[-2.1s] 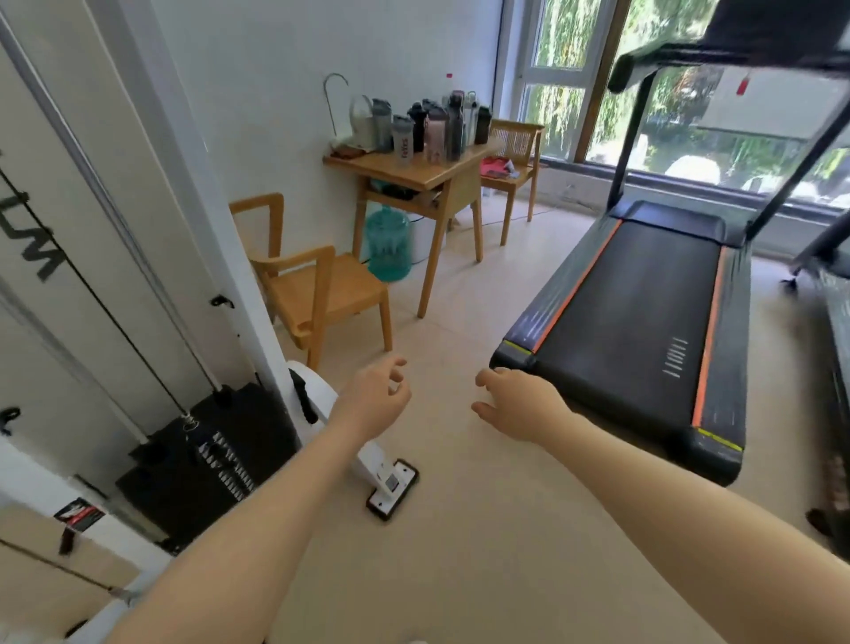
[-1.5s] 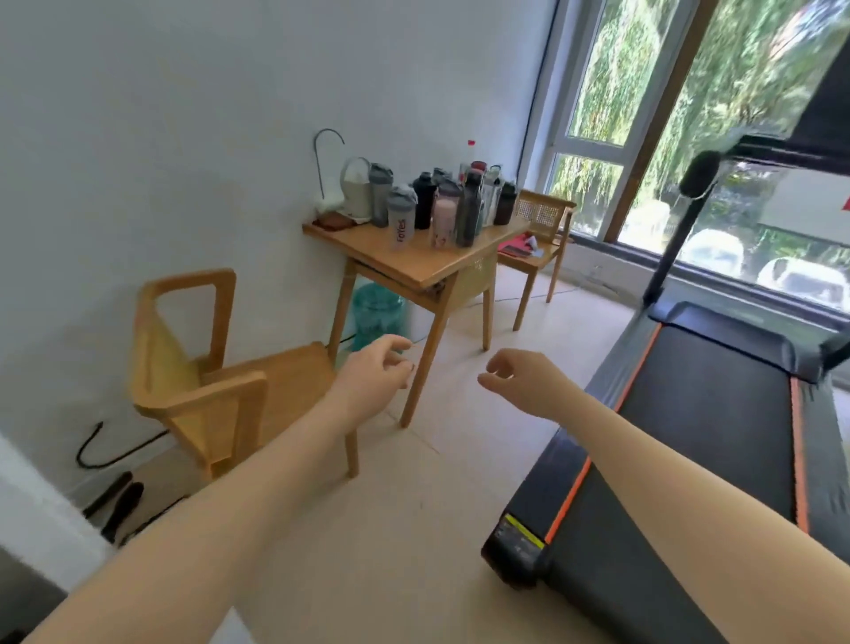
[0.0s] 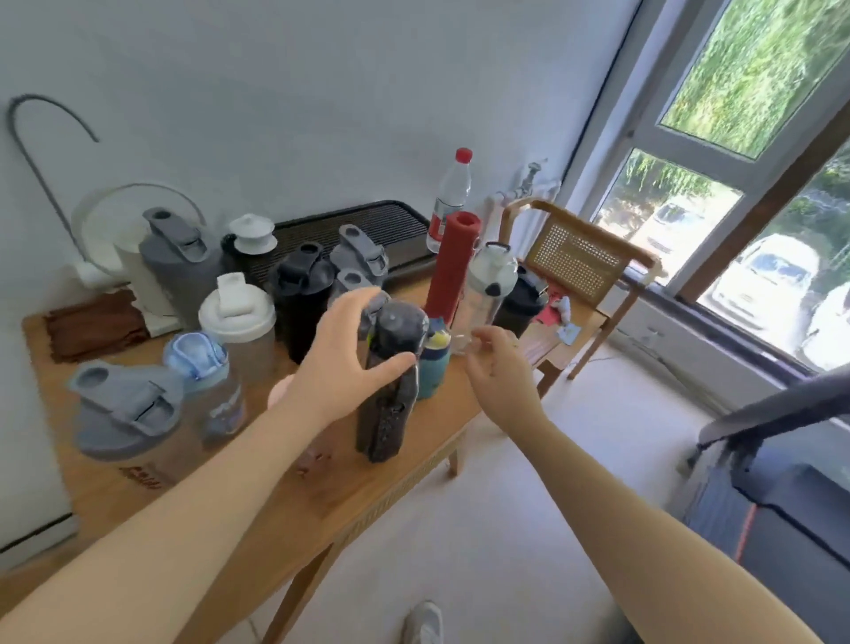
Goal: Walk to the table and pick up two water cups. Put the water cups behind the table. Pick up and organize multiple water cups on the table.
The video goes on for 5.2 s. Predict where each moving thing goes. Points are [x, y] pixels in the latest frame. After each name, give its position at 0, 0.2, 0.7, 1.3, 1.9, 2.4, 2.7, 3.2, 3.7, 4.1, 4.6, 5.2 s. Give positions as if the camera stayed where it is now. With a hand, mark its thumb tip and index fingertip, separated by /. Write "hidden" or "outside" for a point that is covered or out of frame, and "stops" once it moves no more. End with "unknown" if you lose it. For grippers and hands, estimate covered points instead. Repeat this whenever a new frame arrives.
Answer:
dark translucent bottle with strap: [389, 382] [391, 382] [404, 371] [423, 222] outside [8, 310] [19, 309] [26, 305] stops
clear straw bottle with white lid: [481, 295] [481, 295] [470, 302] [465, 100] [92, 171] [103, 307] [94, 302] [94, 289] [99, 273] stops
clear shaker with gray lid: [348, 287] [348, 287] [348, 287] [348, 287] [348, 287] [348, 287] [348, 287] [348, 287] [348, 287] [348, 287] [368, 318] [331, 230]
clear shaker with gray lid: [360, 258] [360, 258] [360, 258] [360, 258] [360, 258] [360, 258] [360, 258] [360, 258] [360, 258] [360, 258] [373, 268] [388, 192]
left hand: [412, 352]/[384, 282] [446, 335]/[418, 275] [466, 319]/[445, 282] [459, 80]/[420, 55] outside [22, 246]/outside [24, 279]/outside [60, 326]/outside [18, 291]/outside [269, 249]/[264, 206] [400, 315]/[367, 265] [351, 215]/[313, 152]
right hand: [467, 350]/[469, 328] [483, 285]/[505, 246] [463, 278]/[481, 244] [470, 31]/outside [17, 75]/[81, 33] [33, 284]/[80, 239] [39, 300]/[64, 208] [87, 293]/[61, 233] [177, 272]/[171, 229] [344, 253]/[353, 221] [357, 269]/[348, 220] [385, 187]/[376, 110]

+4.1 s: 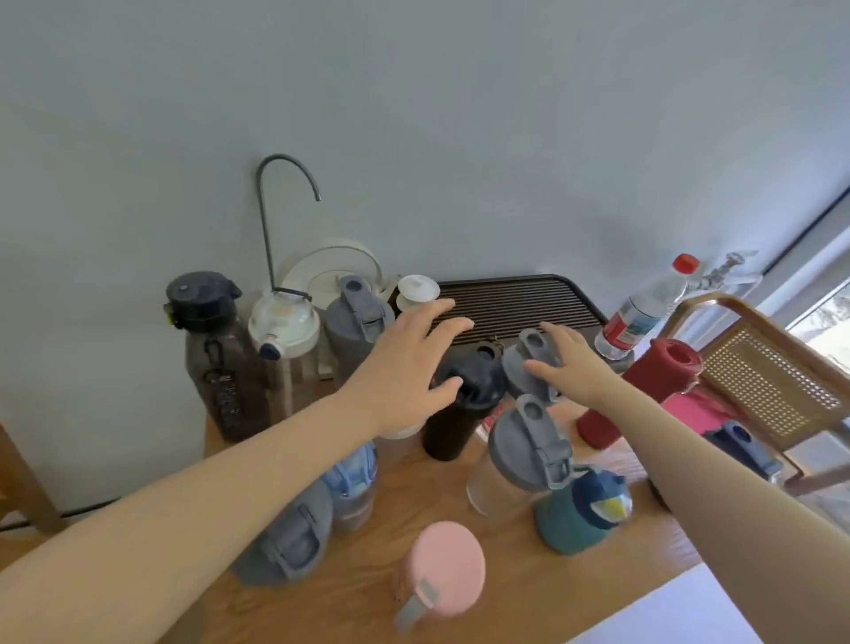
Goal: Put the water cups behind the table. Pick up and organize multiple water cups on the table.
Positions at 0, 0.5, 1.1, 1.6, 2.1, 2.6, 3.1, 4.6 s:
clear shaker with gray lid: [517, 461] [538, 454] [572, 373] [295, 343] [240, 406] [236, 423] [216, 427] [216, 427]
clear shaker with gray lid: [529, 372] [549, 384] [617, 324] [447, 268] [290, 389] [288, 399] [309, 412] [309, 412]
clear shaker with gray lid: [286, 538] [286, 538] [286, 538] [286, 538] [286, 538] [286, 538] [286, 538] [241, 622]
clear shaker with white lid: [398, 436] [398, 436] [398, 436] [398, 436] [398, 436] [398, 436] [388, 407] [439, 478]
left hand: [463, 374]/[468, 319] [585, 477]/[552, 392] [604, 400]/[568, 300] [318, 394]/[289, 271] [227, 454]/[253, 364] [236, 452]/[260, 367] [286, 478]/[298, 405] outside/[271, 541]
right hand: [523, 365]/[538, 324] [533, 386]/[533, 322] [616, 325]/[625, 227] [461, 259]/[488, 124] [270, 403]/[290, 295] [270, 415]/[296, 323] [369, 400]/[382, 358] [318, 520]/[344, 445]

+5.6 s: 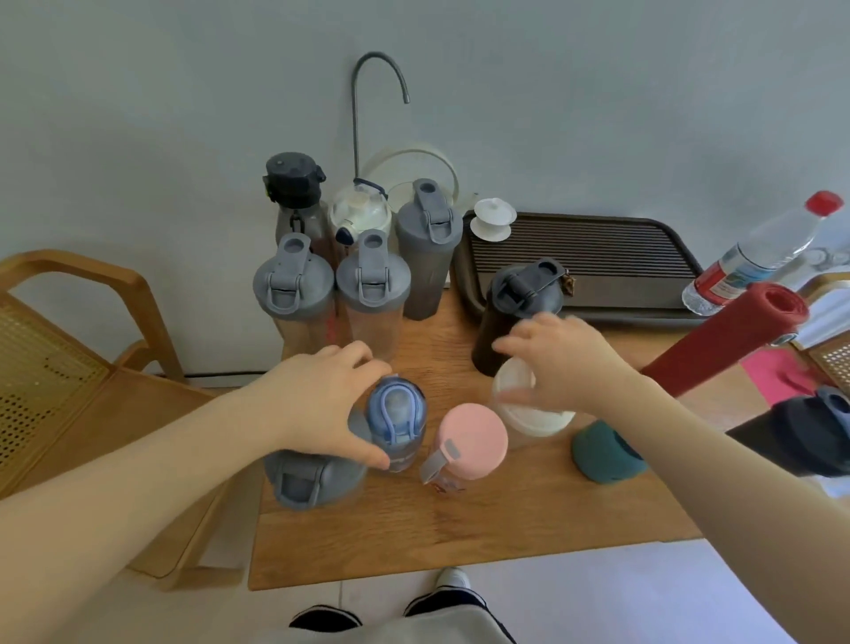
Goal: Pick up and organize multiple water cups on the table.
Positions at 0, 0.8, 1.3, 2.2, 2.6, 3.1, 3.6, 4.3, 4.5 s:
clear shaker with gray lid: [316, 465] [331, 454] [332, 435] [286, 352] stops
clear shaker with white lid: [531, 402] [521, 400] [521, 400] [521, 400] [547, 415] [525, 360] [405, 378] [389, 361] [376, 362]
black shaker bottle: [515, 312] [432, 310] [439, 290] stops
small bottle with light blue lid: [396, 422] [396, 422] [395, 420] [519, 296] [661, 332] [588, 335] [480, 365] [448, 362] [457, 352]
left hand: [397, 454]/[402, 360] [379, 390]/[362, 374] [339, 481]/[356, 381] [386, 359]/[388, 333] [576, 444]/[574, 358] [529, 367]/[517, 321] [398, 386]/[413, 340] [396, 369]/[409, 333] [439, 397]/[451, 362]
right hand: [491, 386]/[489, 334] [422, 319]/[422, 240] [391, 444]/[376, 368] [537, 293]/[604, 237] [659, 337]/[713, 277] [586, 346]/[597, 278] [477, 375]/[474, 309] [453, 376]/[469, 296] [517, 375]/[534, 327]

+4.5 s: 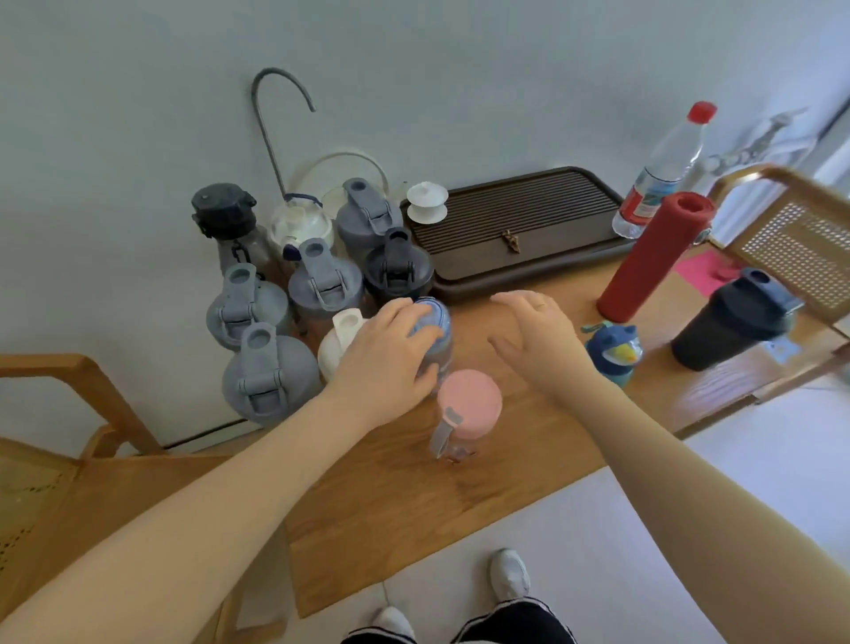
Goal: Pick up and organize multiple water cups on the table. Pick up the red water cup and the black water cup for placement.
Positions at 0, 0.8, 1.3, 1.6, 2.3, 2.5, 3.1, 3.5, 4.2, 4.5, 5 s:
small bottle with pink lid: [465, 414] [495, 346] [492, 345] [480, 345] stops
teal children's bottle with navy lid: [611, 353] [560, 349] [537, 341] stops
red thermos: [653, 258] [653, 258] [653, 258] [653, 258] [663, 262] [659, 258] [481, 255] [459, 274] [463, 239] [453, 167] [200, 115]
black shaker bottle: [733, 320] [733, 320] [733, 320] [733, 320] [732, 317] [727, 317] [600, 270] [540, 259] [510, 272] [495, 275] [495, 275]
left hand: [429, 374]/[431, 339] [513, 346]/[510, 285] [521, 339]/[505, 289] [632, 262]/[625, 221] [719, 240]/[696, 191] [706, 242]/[691, 183] [521, 233]/[509, 173] [506, 269]/[471, 206] [497, 204]/[456, 157] [495, 102]/[446, 21] outside
right hand: [493, 334]/[495, 287] [553, 342]/[544, 303] [533, 349]/[517, 288] [657, 265]/[650, 230] [735, 324]/[758, 264] [731, 328]/[747, 266] [603, 280]/[611, 214] [538, 270]/[545, 209] [525, 288]/[514, 238] [514, 271]/[500, 232] [352, 252]/[334, 232]

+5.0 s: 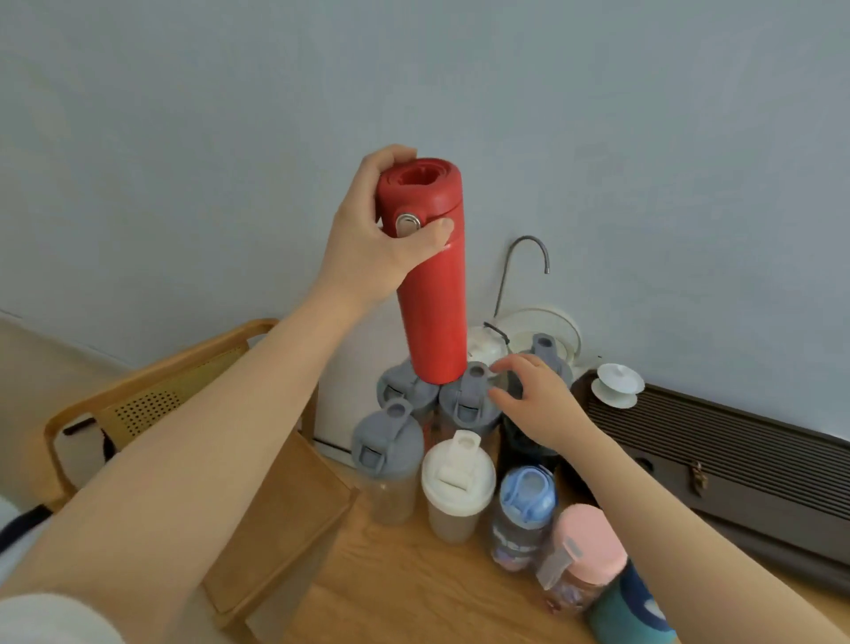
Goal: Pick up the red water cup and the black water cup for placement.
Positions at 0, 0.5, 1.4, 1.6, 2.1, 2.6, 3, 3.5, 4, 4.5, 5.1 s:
clear shaker with gray lid: [405, 390] [405, 390] [405, 390] [405, 390] [405, 390] [405, 390] [405, 390] [405, 390] [405, 390] [414, 393] [436, 401]
clear shaker with gray lid: [470, 401] [470, 401] [470, 401] [470, 401] [463, 399] [483, 408] [462, 407] [446, 410] [430, 421] [415, 386] [415, 386]
clear shaker with white lid: [457, 487] [457, 487] [457, 487] [457, 487] [457, 487] [457, 487] [439, 505] [445, 524] stops
black shaker bottle: [526, 445] [526, 445] [458, 399] [401, 365] stops
red thermos: [428, 270] [321, 343] [346, 395] [346, 398] [346, 399] [348, 399] [348, 402] [347, 409] [348, 408] [344, 404] [384, 390]
left hand: [453, 227]/[424, 159] [341, 333]/[331, 280] [361, 387]/[359, 339] [361, 393]/[358, 345] [361, 393]/[357, 344] [361, 394]/[358, 346] [363, 399]/[360, 349] [363, 402]/[357, 352] [363, 404]/[359, 353] [357, 396]/[359, 347] [397, 387]/[401, 340]
right hand: [487, 387]/[487, 365] [436, 372]/[438, 344] [515, 442]/[570, 407] [468, 415]/[484, 368] [434, 414]/[466, 360] [464, 413]/[501, 371] [422, 533]/[437, 448] [439, 406]/[486, 375] [435, 385]/[481, 352] [391, 389]/[416, 368] [407, 389]/[441, 375]

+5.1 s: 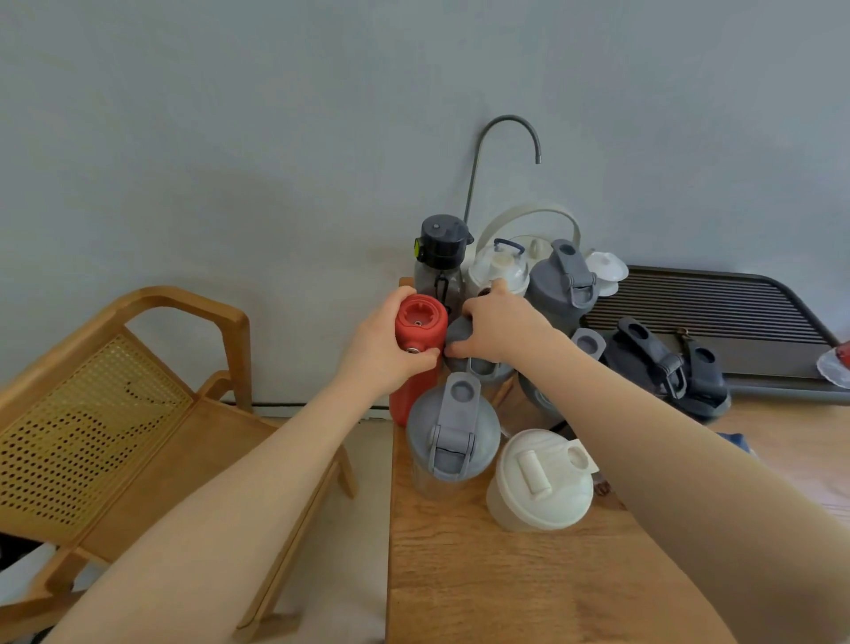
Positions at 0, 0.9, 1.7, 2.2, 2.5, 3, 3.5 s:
clear shaker with white lid: [539, 483] [539, 483] [539, 483] [571, 463] [578, 461] [617, 469] [617, 469]
black shaker bottle: [640, 361] [640, 361] [672, 358] [653, 358] stops
small bottle with light blue lid: [606, 438] [606, 438] [606, 438] [626, 460] [628, 465] [660, 483] [660, 483]
red thermos: [416, 359] [419, 344] [451, 342] stops
left hand: [440, 352]/[421, 290] [450, 363]/[413, 321] [530, 363]/[496, 300] [545, 539]/[553, 428] [541, 516]/[545, 413] [517, 531]/[493, 426] [690, 381]/[699, 312]
right hand: [445, 349]/[471, 318] [552, 383]/[534, 335] [624, 377]/[623, 311] [618, 431]/[620, 413] [610, 466]/[593, 403] [637, 404]/[634, 321] [671, 411]/[679, 329]

